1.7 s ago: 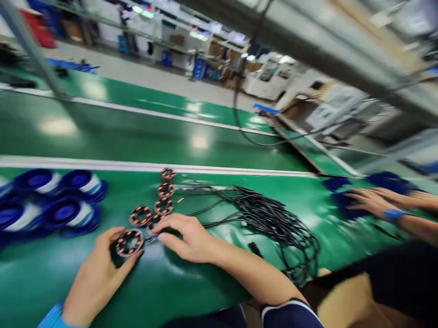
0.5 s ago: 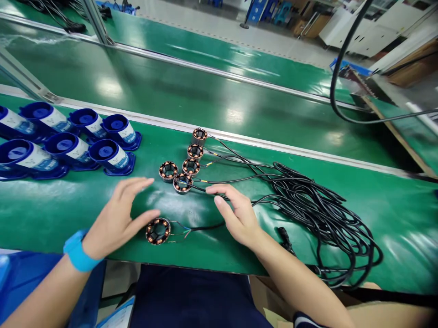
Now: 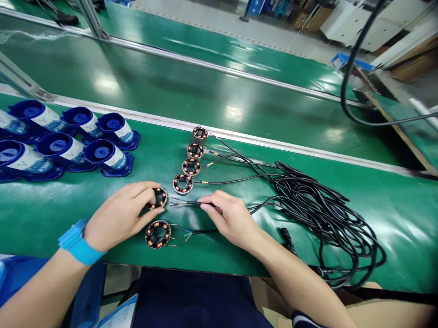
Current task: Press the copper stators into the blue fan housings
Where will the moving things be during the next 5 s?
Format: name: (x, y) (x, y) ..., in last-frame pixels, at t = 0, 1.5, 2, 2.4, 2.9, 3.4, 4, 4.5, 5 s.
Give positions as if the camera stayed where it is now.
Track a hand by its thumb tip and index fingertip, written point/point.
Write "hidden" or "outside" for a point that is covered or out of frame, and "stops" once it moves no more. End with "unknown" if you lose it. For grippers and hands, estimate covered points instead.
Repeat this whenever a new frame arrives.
copper stator with black cord: (157, 198) (155, 214) stops
blue fan housing: (83, 123) (83, 123) (83, 123) (83, 123) (83, 123) (83, 123) hidden hidden (78, 113)
left hand: (162, 209)/(152, 206) (189, 194)/(191, 185) (187, 196)/(194, 191) (198, 181)/(197, 174) (191, 176)/(196, 182) (198, 158)/(201, 159) (194, 147)/(202, 147) (193, 141)/(204, 145) (119, 126)/(106, 112)
right hand: (204, 206)/(197, 204) (208, 176)/(202, 183) (204, 181)/(204, 187) (222, 159)/(215, 160) (209, 165)/(209, 170) (217, 149)/(212, 160) (228, 129)/(221, 135) (216, 130)/(216, 134) (197, 144)/(202, 128)

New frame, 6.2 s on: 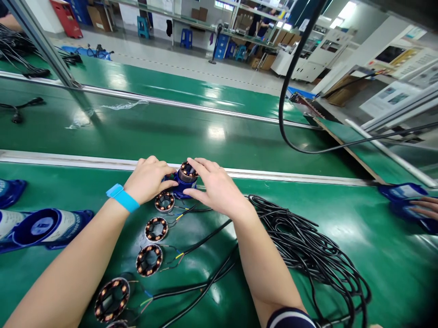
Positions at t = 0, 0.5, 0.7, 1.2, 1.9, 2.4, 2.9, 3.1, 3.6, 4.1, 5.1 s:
copper stator with black cord: (156, 230) (156, 230) (156, 230) (156, 230) (147, 228) (192, 165) (186, 181) (187, 185) (200, 168) (196, 176) (196, 176)
copper stator with black cord: (164, 201) (164, 201) (164, 201) (164, 201) (164, 201) (164, 201) (164, 201) (164, 201) (164, 201) (162, 203) (181, 208)
copper stator with black cord: (188, 170) (184, 179) (193, 172) (220, 173) (241, 175) stops
blue fan housing: (182, 184) (183, 183) (188, 177) (217, 180) (238, 180) stops
blue fan housing: hidden hidden (159, 175) (147, 182) (149, 178) (177, 183) (182, 189) (184, 189) (192, 174) (193, 182) (193, 182)
blue fan housing: (51, 229) (51, 229) (51, 229) (51, 229) (51, 229) (51, 229) (51, 229) (51, 229) (51, 229) (96, 222) (170, 210)
left hand: (177, 183)/(176, 174) (177, 186)/(175, 177) (174, 183)/(175, 167) (146, 187)/(153, 163) (151, 181)/(153, 159) (184, 192)/(182, 169) (183, 196)/(188, 172) (180, 194)/(189, 172) (142, 191)/(143, 158) unknown
right hand: (188, 188)/(189, 160) (176, 192)/(182, 175) (181, 181)/(187, 166) (216, 181)/(223, 171) (153, 231)/(150, 231) (192, 176)/(186, 167) (185, 195)/(184, 176) (188, 194)/(183, 178) (186, 183)/(191, 168) (162, 218)/(164, 204) (166, 221)/(171, 202)

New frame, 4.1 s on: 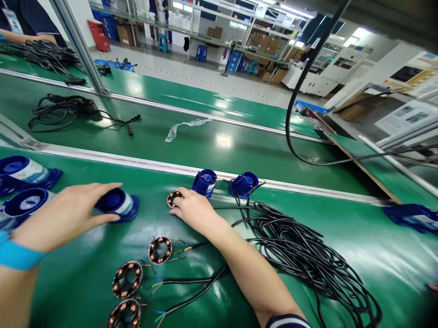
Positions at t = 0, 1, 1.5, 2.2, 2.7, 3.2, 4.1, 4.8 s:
copper stator with black cord: (127, 279) (127, 279) (127, 279) (127, 279) (127, 279) (127, 279) (161, 258) (167, 284)
copper stator with black cord: (160, 250) (160, 250) (160, 250) (167, 233) (176, 232) (171, 237) hidden (173, 228)
copper stator with black cord: (174, 200) (193, 204) (190, 211) (197, 200) stops
blue fan housing: (129, 206) (182, 206) (185, 215) (195, 203) stops
blue fan housing: (29, 204) (29, 204) (29, 204) (114, 224) (168, 243) (160, 249) (170, 236) (170, 236)
blue fan housing: (3, 219) (3, 219) (3, 219) (3, 219) (3, 219) (50, 241) (133, 282) (160, 306)
right hand: (174, 213)/(176, 201) (179, 215)/(185, 198) (182, 216)/(187, 201) (171, 250)/(165, 240) (178, 255)/(176, 235) (165, 252)/(172, 226) (164, 285)/(152, 275) (166, 318)/(173, 274)

